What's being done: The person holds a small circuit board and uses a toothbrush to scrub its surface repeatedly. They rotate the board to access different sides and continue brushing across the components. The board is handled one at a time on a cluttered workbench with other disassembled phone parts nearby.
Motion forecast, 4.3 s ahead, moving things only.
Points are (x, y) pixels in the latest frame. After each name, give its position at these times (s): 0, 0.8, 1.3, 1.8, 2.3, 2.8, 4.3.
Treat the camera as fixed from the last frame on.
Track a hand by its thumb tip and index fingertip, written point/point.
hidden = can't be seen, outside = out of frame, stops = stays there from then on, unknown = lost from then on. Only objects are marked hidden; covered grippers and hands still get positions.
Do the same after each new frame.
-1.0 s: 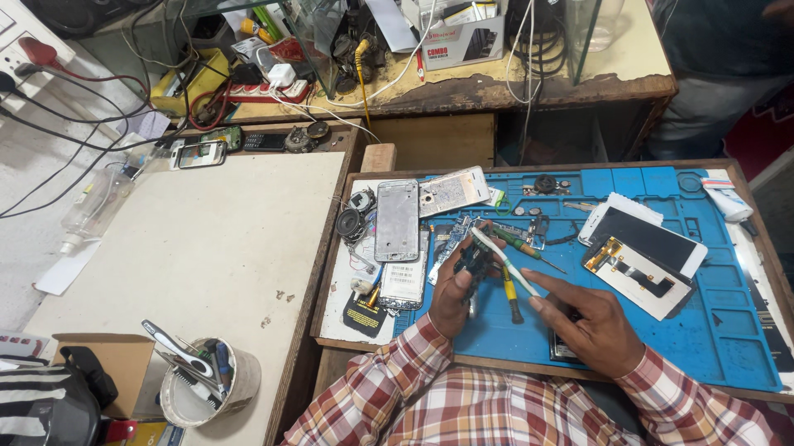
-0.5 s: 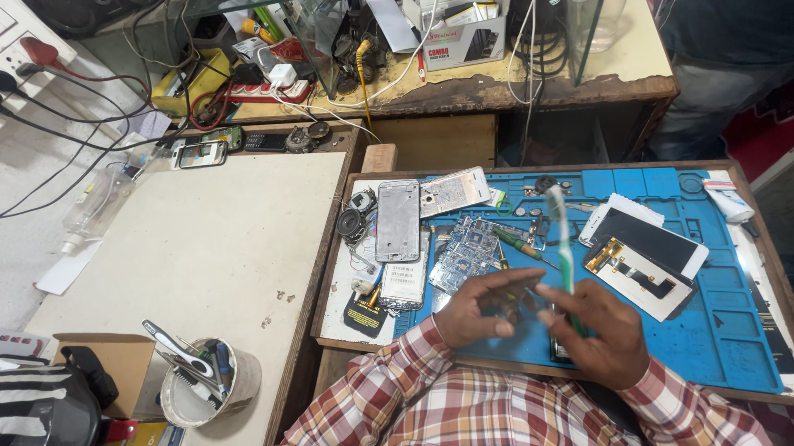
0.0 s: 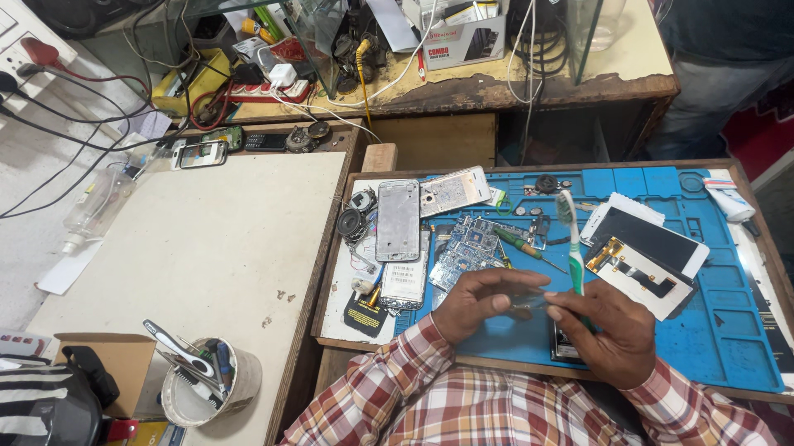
small dark circuit board: (522, 299) (524, 290) (515, 297) (521, 295) (522, 300) (522, 308) (547, 318)
green and white toothbrush: (576, 260) (583, 258) (567, 275) (572, 271) (569, 272) (548, 269) (559, 261)
left hand: (508, 306)/(536, 283) (488, 273)/(524, 282) (489, 280)/(526, 286) (494, 288)/(520, 279) (496, 296)/(523, 287) (503, 284)/(523, 299) (526, 307)/(523, 276)

